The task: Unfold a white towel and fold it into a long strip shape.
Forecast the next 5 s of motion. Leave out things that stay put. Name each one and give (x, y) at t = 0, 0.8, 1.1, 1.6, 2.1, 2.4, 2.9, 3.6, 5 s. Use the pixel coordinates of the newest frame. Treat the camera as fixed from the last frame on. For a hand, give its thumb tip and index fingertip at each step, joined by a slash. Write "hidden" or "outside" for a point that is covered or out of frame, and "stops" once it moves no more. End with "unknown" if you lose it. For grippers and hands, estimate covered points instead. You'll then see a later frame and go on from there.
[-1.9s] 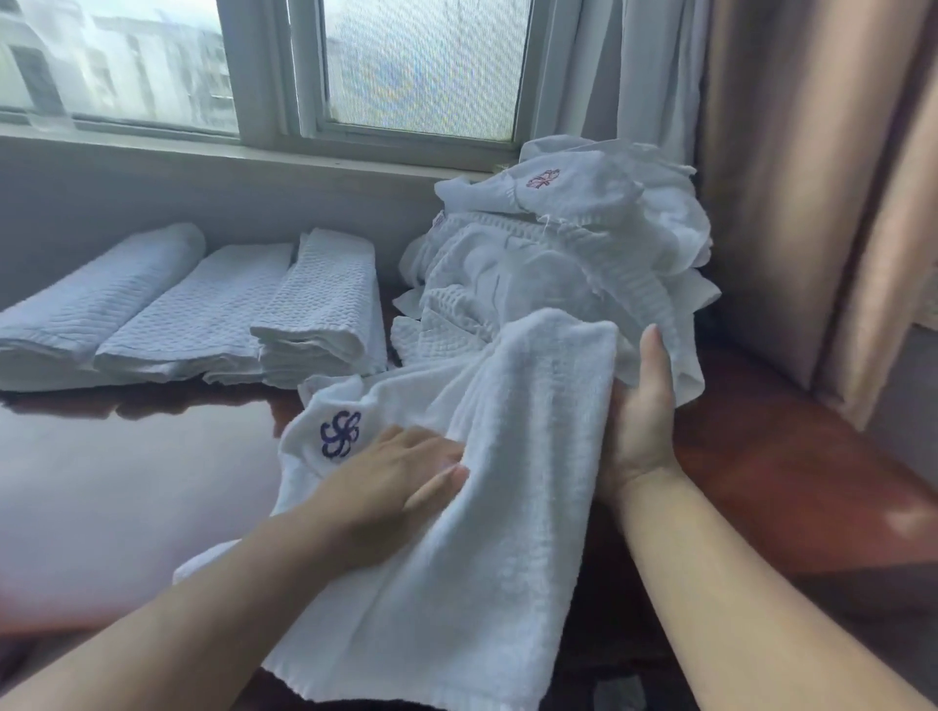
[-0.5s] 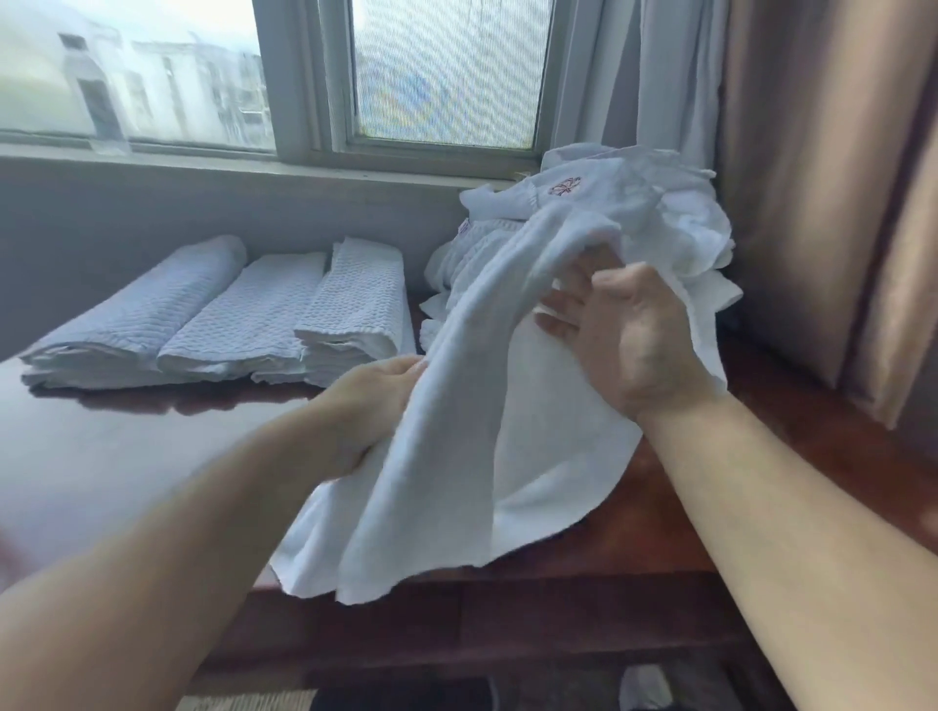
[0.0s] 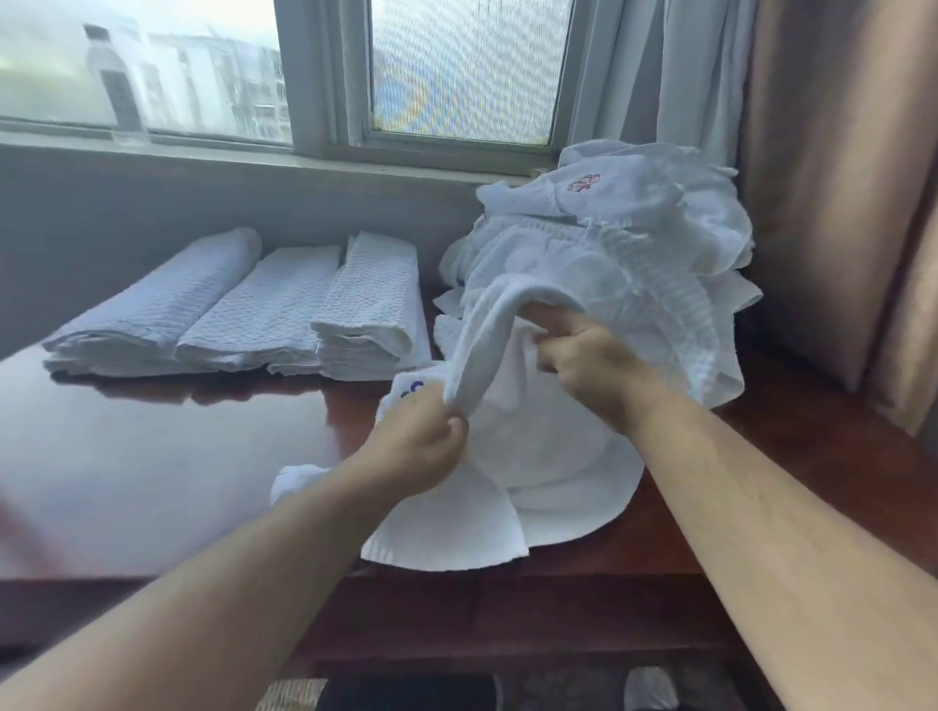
white towel with purple emblem: (498, 432) (529, 500) (531, 497) (501, 511) (522, 501) (510, 514) (487, 500) (487, 492) (472, 483)
left hand: (456, 419)/(452, 418) (423, 444)/(426, 446) (431, 385)/(437, 356) (462, 458)/(441, 457) (567, 515)/(545, 493) (533, 452)/(517, 461) (467, 384)/(472, 407) (445, 395)/(450, 418) (463, 435)/(450, 408)
right hand: (541, 357)/(490, 309) (628, 454)/(602, 452) (590, 413)/(581, 416) (627, 433)/(625, 436) (616, 528)/(684, 485) (553, 524)/(587, 505) (557, 430)/(547, 435) (547, 453)/(532, 452) (569, 451)/(574, 436)

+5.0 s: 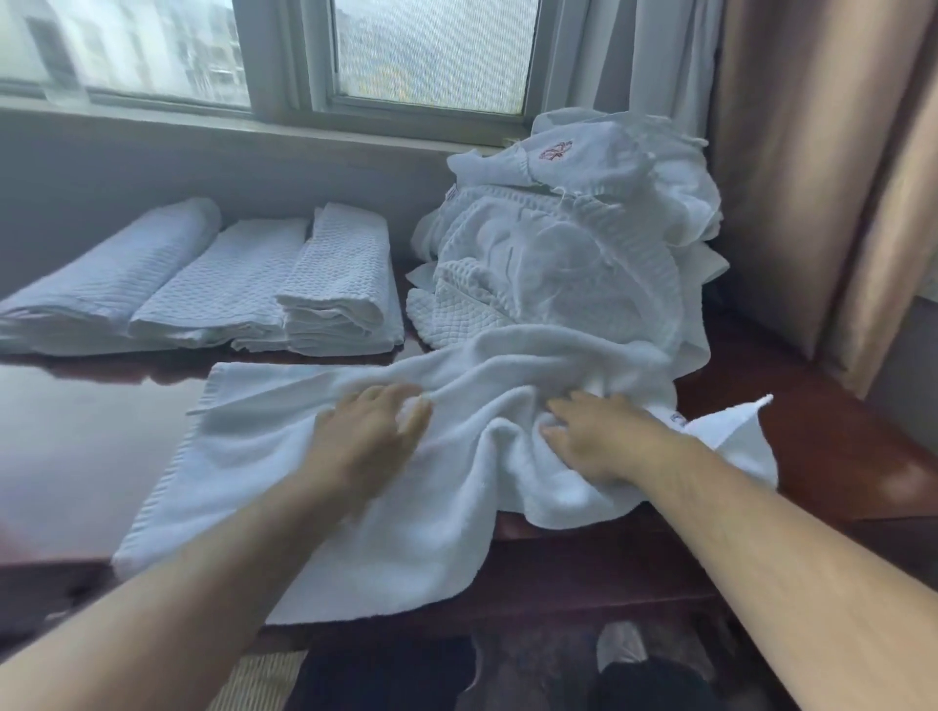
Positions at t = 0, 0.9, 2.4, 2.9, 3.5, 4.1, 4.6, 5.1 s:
white towel with purple emblem: (447, 454) (378, 448) (448, 515) (434, 517) (469, 501) (494, 508) (506, 504) (515, 503)
left hand: (437, 406)/(423, 380) (542, 437)/(520, 387) (510, 452)/(513, 414) (506, 470)/(506, 373) (520, 402)/(517, 384) (516, 393)/(522, 390) (530, 383)/(528, 380) (583, 446)/(578, 412)
right hand: (543, 420)/(547, 407) (656, 421)/(670, 437) (597, 406)/(634, 426) (625, 401)/(656, 409) (680, 365)/(666, 375) (663, 364)/(662, 380) (738, 379)/(733, 409) (772, 410)/(780, 439)

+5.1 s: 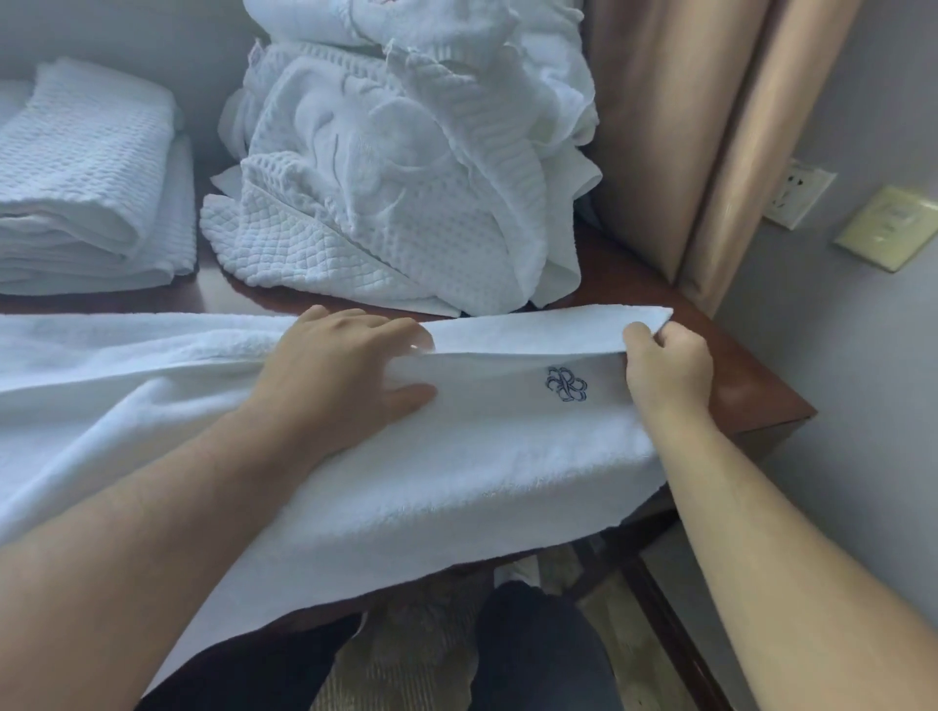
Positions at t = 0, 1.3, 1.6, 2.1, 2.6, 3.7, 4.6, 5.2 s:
white towel with purple emblem: (352, 469) (350, 475) (223, 461) (299, 437) (272, 431) (230, 444) (302, 475) (215, 393)
left hand: (431, 393)/(424, 352) (397, 400)/(386, 371) (172, 400)/(159, 300) outside outside outside (295, 421)/(324, 380) (384, 435)/(385, 358)
right hand: (635, 335)/(641, 365) (485, 350)/(504, 323) (460, 338)/(486, 337) outside/(35, 366) outside (41, 465)/(19, 411) (501, 399)/(480, 347) (539, 375)/(539, 344)

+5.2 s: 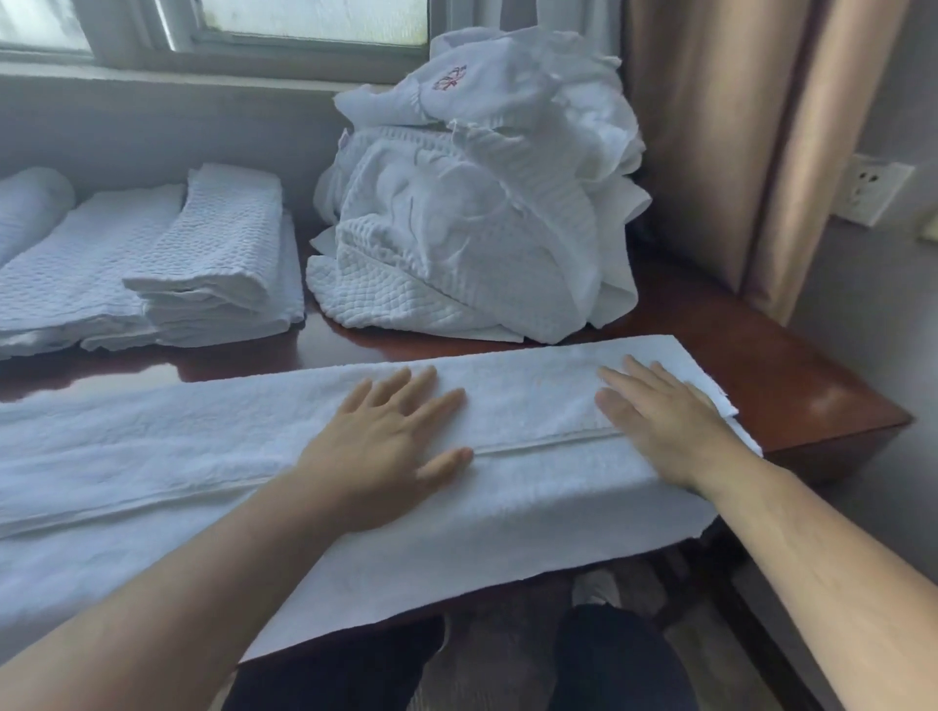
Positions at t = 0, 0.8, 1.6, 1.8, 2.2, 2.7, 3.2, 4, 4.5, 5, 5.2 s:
white towel with purple emblem: (330, 418) (346, 527) (348, 453) (350, 448) (422, 470) (420, 441) (299, 450) (299, 441) (267, 457) (260, 458) (281, 458)
left hand: (466, 448)/(461, 383) (471, 461)/(502, 420) (603, 478)/(585, 480) (551, 454)/(514, 479) (531, 356)/(496, 383) (529, 351)/(500, 353) (356, 342)/(365, 353) outside outside outside outside
right hand: (601, 392)/(599, 363) (726, 466)/(720, 485) (738, 401)/(730, 384) (718, 401)/(701, 367) (689, 357)/(701, 384) (678, 329)/(704, 360) (491, 356)/(505, 359) outside/(21, 555) (58, 368)/(95, 382) (70, 390)/(117, 392) (109, 397)/(158, 394)

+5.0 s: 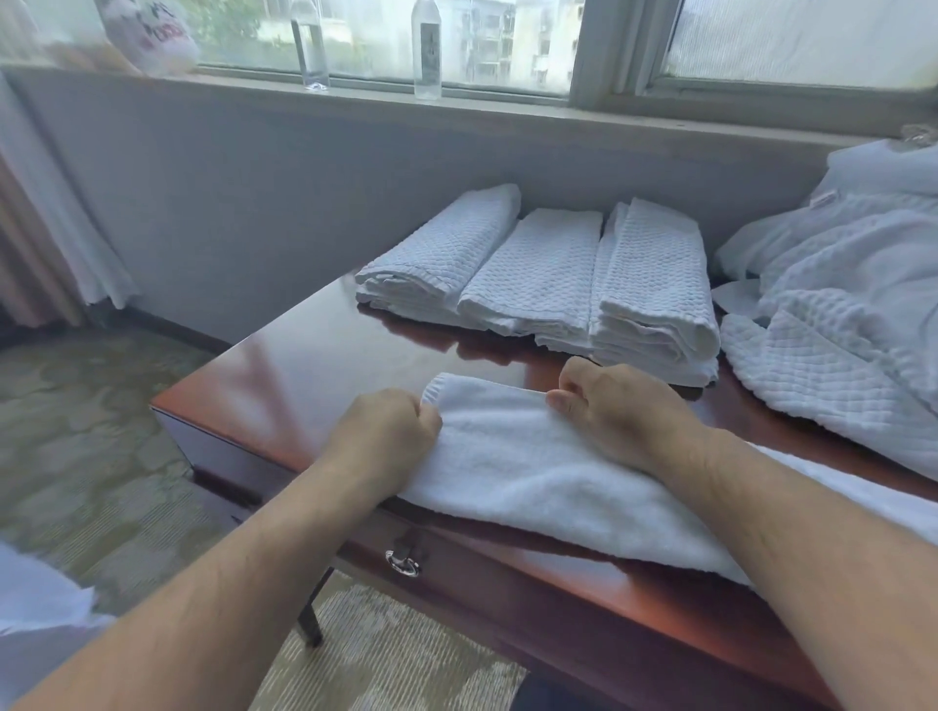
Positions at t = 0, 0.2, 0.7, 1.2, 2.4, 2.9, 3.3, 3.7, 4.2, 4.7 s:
white towel with purple emblem: (703, 528) (724, 539) (840, 562) (795, 542) (759, 520) (719, 507) (792, 555) (874, 581) (904, 590) outside
left hand: (422, 399)/(402, 439) (427, 395)/(408, 432) (595, 414)/(600, 395) (782, 454)/(762, 447) outside outside (728, 514)/(710, 449) (494, 431)/(458, 388) (512, 394)/(469, 357) (506, 368)/(522, 391)
right hand: (549, 383)/(571, 396) (570, 400)/(597, 410) (798, 459)/(857, 512) (883, 474)/(908, 491) outside outside (865, 539)/outside (600, 478)/(652, 423) (604, 481)/(652, 427) (669, 442)/(679, 508)

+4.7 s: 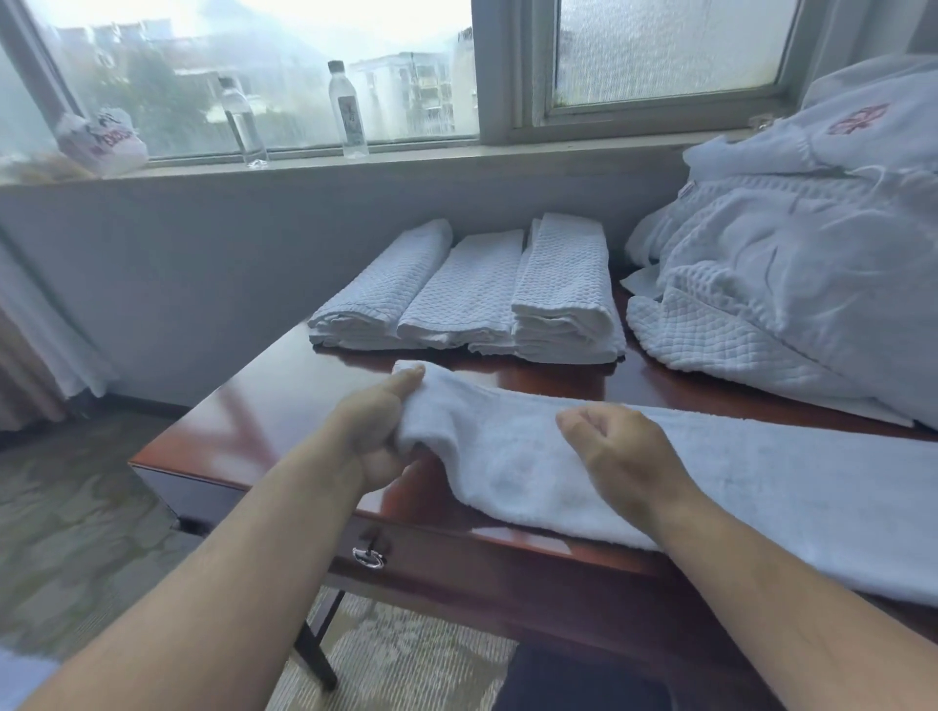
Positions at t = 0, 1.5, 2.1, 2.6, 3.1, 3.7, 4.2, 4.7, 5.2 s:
white towel with purple emblem: (777, 491) outside outside outside (763, 528) (644, 474) (640, 466) (610, 470) (513, 425)
left hand: (427, 371)/(447, 389) outside outside/(934, 435) (928, 518)/(889, 443) (651, 476)/(664, 432) (514, 424)/(538, 408) (507, 426)/(536, 417) (448, 475)/(488, 475) (424, 387)/(407, 338)
right hand: (558, 405)/(577, 457) outside outside outside (754, 493)/(776, 443) (579, 413)/(582, 392) (582, 415)/(582, 402) (572, 550)/(537, 496) (520, 387)/(512, 374)

